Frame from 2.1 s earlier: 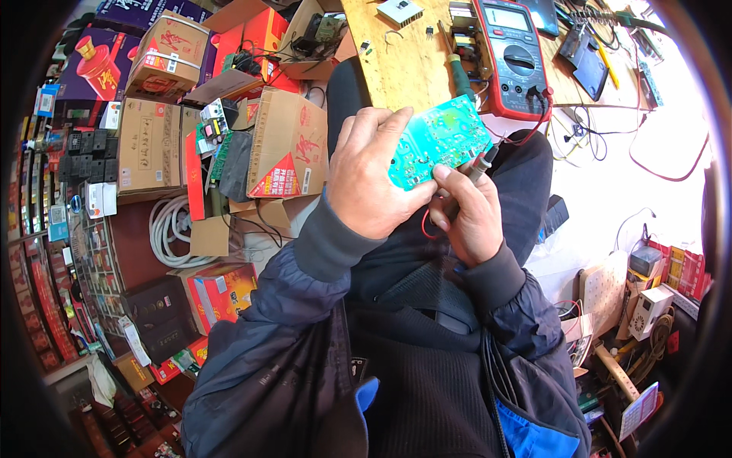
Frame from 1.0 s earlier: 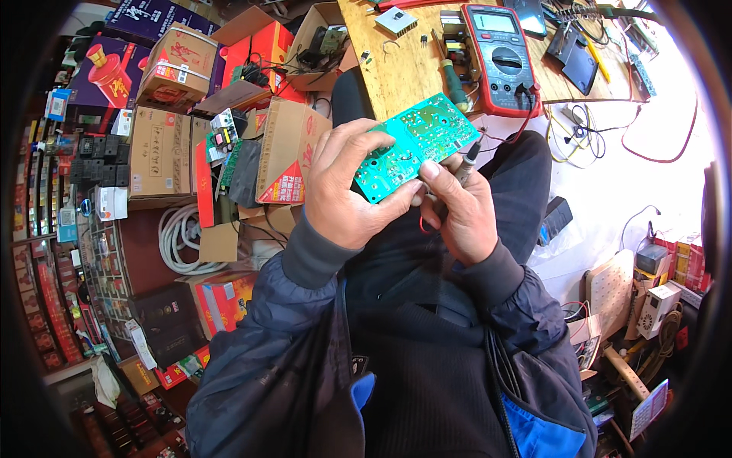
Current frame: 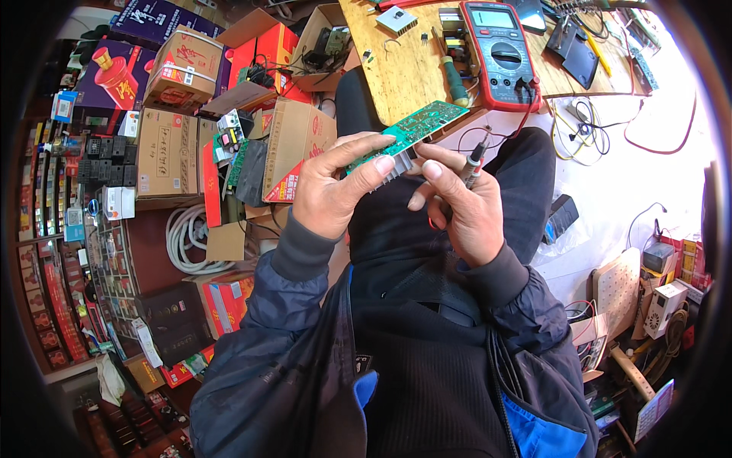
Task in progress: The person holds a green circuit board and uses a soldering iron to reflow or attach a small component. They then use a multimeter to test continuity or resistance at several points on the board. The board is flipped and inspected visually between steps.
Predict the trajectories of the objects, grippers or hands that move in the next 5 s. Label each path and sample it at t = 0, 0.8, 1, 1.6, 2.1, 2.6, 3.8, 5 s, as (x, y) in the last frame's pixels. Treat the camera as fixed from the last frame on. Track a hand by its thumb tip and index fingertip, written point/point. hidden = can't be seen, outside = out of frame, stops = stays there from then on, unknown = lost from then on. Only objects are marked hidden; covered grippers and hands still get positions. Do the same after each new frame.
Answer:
green circuit board: (406, 137) (410, 132) (387, 118) (359, 103) (366, 104) (399, 121) (394, 120) (336, 99)
left hand: (386, 166)/(388, 144) (395, 179)/(378, 124) (358, 157)/(366, 127) (293, 134)/(358, 112) (307, 135)/(366, 115) (384, 170)/(372, 124) (380, 164)/(372, 130) (286, 132)/(343, 105)
right hand: (432, 164)/(416, 152) (427, 170)/(414, 161) (421, 179)/(412, 148) (423, 182)/(415, 147) (426, 179)/(417, 147) (427, 175)/(420, 147) stops

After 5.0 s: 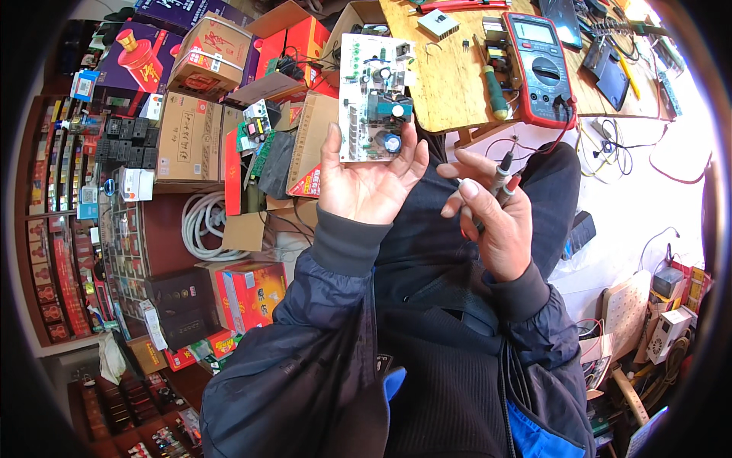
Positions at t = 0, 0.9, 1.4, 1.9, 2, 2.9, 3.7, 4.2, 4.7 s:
green circuit board: (376, 98) (372, 103) (373, 101) (365, 100) (364, 99) (372, 104) (376, 106) (384, 105) (404, 102)
left hand: (323, 128)/(382, 105) (322, 127)/(376, 106) (329, 123)/(385, 104) (326, 124)/(377, 100) (323, 124)/(374, 100) (332, 126)/(385, 103) (332, 127)/(384, 102) (336, 128)/(392, 104) (366, 129)/(394, 111)

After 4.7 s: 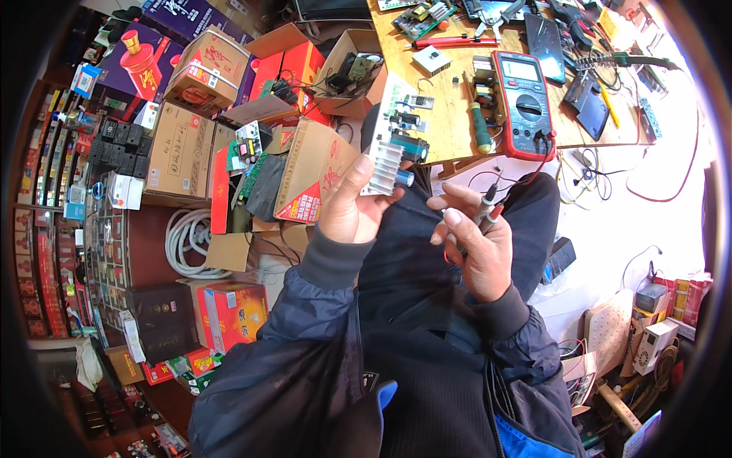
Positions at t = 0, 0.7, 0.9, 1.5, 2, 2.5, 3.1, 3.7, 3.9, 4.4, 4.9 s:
green circuit board: (396, 135) (422, 122) (369, 131) (428, 123) (433, 114) (439, 119) (444, 115) stops
red and black multimeter probes: (486, 213) (493, 209) (492, 206) (491, 205) (493, 201) (502, 182) (496, 194) (505, 205) (508, 206) (505, 208) (502, 204)
tiny green electronic component: (402, 96) (402, 96) (402, 96) (402, 96) (402, 96) (402, 96) hidden hidden hidden hidden (375, 101)
left hand: (359, 158)/(385, 143) (415, 163)/(379, 107) (367, 170)/(328, 131) (434, 167)/(402, 123) (452, 182)/(411, 116) (423, 169)/(415, 141) (411, 111)/(407, 102) (412, 102)/(406, 99) (384, 72)/(383, 73) (399, 79)/(399, 82) (366, 109)/(375, 102)
right hand: (452, 213)/(445, 186) (459, 208)/(454, 186) (459, 205)/(451, 197) (459, 204)/(454, 214) (464, 205)/(462, 214) (469, 179)/(473, 174) (465, 191)/(468, 188) (472, 203)/(474, 198) stops

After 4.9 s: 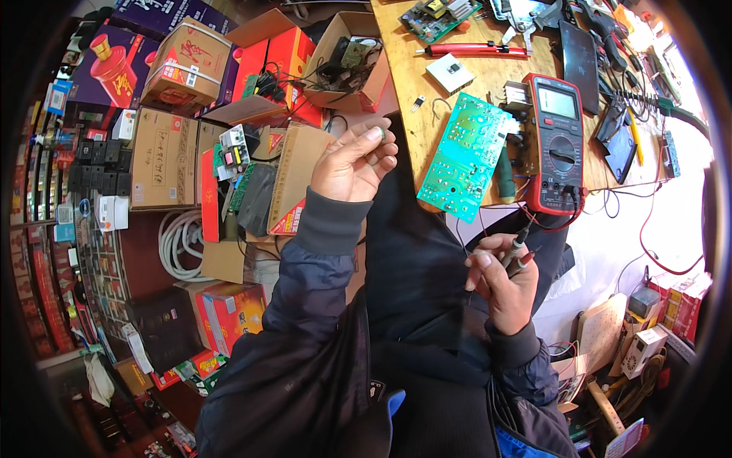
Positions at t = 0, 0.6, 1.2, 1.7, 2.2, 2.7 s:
tiny green electronic component: (380, 129) (386, 152) stops
left hand: (367, 133)/(379, 122) (373, 151)/(385, 139) (372, 152)/(380, 135) (372, 154)/(381, 138) stops

